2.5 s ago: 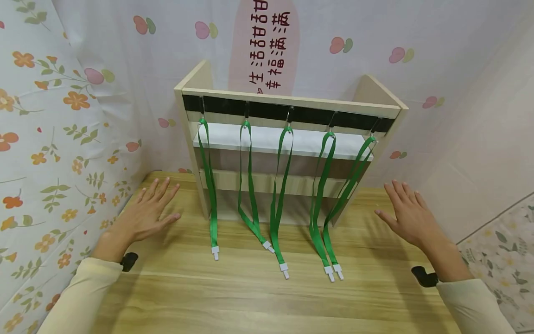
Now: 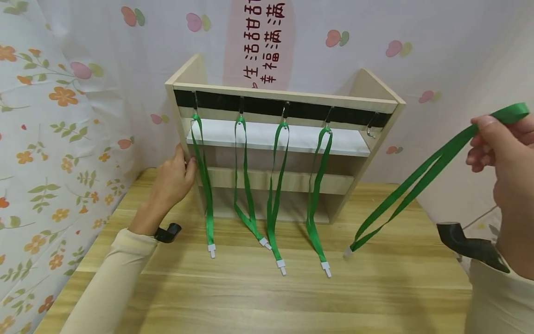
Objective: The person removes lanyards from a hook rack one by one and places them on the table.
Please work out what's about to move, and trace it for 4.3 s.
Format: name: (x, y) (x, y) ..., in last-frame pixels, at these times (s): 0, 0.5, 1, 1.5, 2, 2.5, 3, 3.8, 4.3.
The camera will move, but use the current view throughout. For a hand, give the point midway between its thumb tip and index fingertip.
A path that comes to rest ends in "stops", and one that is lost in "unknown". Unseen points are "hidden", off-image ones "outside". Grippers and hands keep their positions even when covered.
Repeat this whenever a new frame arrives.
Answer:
green lanyard with white clip: (430, 172) (461, 168) (442, 174) (430, 204) (414, 207) (398, 206) (388, 210) (389, 225) (387, 224)
right hand: (480, 118) (522, 103) (497, 129) (476, 148) (440, 160) (422, 167) (420, 180) (417, 213) (408, 211)

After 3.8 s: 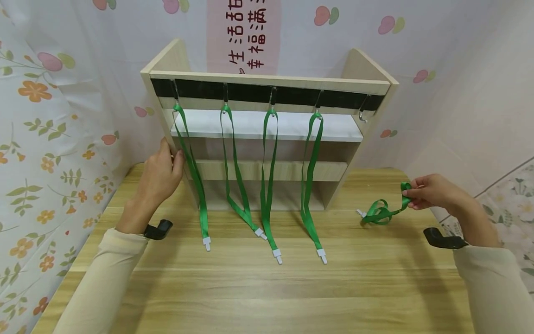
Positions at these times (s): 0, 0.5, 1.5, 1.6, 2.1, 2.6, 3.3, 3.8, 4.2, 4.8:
green lanyard with white clip: (382, 212) (381, 210) (371, 212) stops
green lanyard with white clip: (308, 185) (308, 185) (308, 185) (308, 185) (308, 185) (308, 185) (308, 185) (307, 185) (305, 185) (346, 155)
right hand: (412, 196) (403, 194) (383, 211) (384, 208) (382, 180) (357, 159) (315, 154) (315, 144) (316, 139) (376, 110)

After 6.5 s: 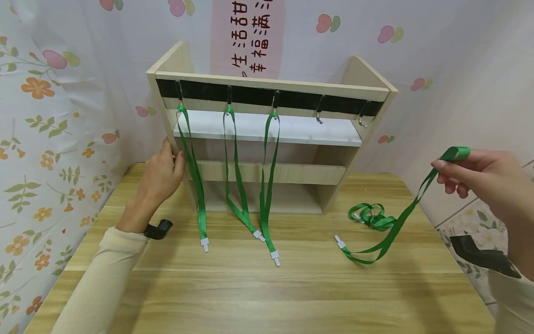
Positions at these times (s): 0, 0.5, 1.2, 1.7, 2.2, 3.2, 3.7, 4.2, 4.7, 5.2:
green lanyard with white clip: (402, 218) (383, 215) (356, 219) (361, 235) (360, 237) (352, 235) (349, 237) (348, 235) (343, 236) (338, 237)
right hand: (441, 169) (405, 173) (377, 200) (387, 226) (388, 224) (355, 236) (351, 240) (354, 245) (355, 245) (354, 225)

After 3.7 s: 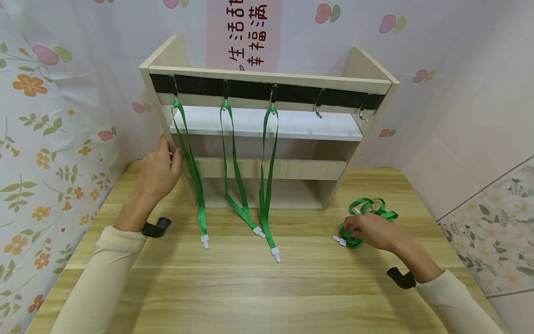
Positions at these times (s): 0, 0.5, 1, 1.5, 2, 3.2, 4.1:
green lanyard with white clip: (350, 234) (348, 233) (344, 234) (337, 233) stops
green lanyard with white clip: (266, 183) (266, 183) (266, 183) (266, 183) (266, 183) (266, 183) (277, 179)
right hand: (352, 235) (354, 240) (356, 240) (355, 220) (340, 201) (269, 145) (287, 128)

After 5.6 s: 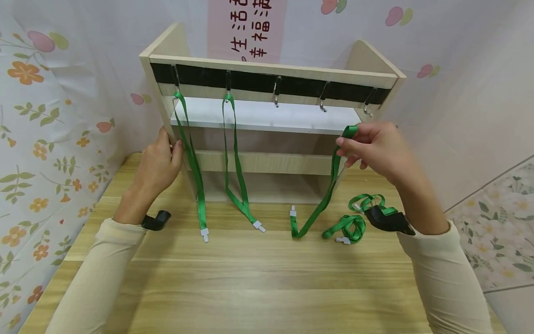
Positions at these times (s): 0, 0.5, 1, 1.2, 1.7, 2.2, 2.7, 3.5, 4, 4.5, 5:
green lanyard with white clip: (330, 188) (311, 196) (301, 209) (301, 212) (300, 216) stops
right hand: (342, 144) (317, 162) (308, 182) (307, 187) (312, 205) (323, 219) (325, 215) (306, 208) (306, 218) (305, 213) (306, 202)

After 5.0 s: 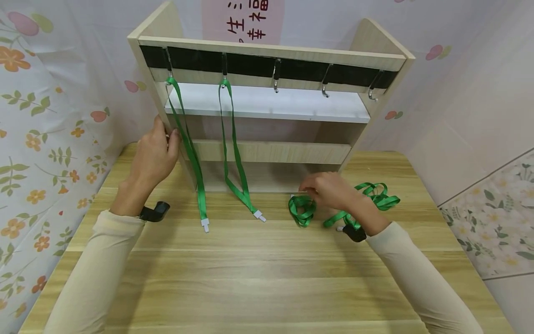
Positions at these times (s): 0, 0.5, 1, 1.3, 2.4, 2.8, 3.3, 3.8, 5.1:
green lanyard with white clip: (234, 156) (234, 156) (234, 156) (234, 156) (240, 158) (243, 148) (254, 134) (262, 166) (265, 211)
right hand: (307, 191) (303, 173) (286, 150) (256, 127) (231, 103) (243, 87) (258, 75) (279, 134) (266, 176)

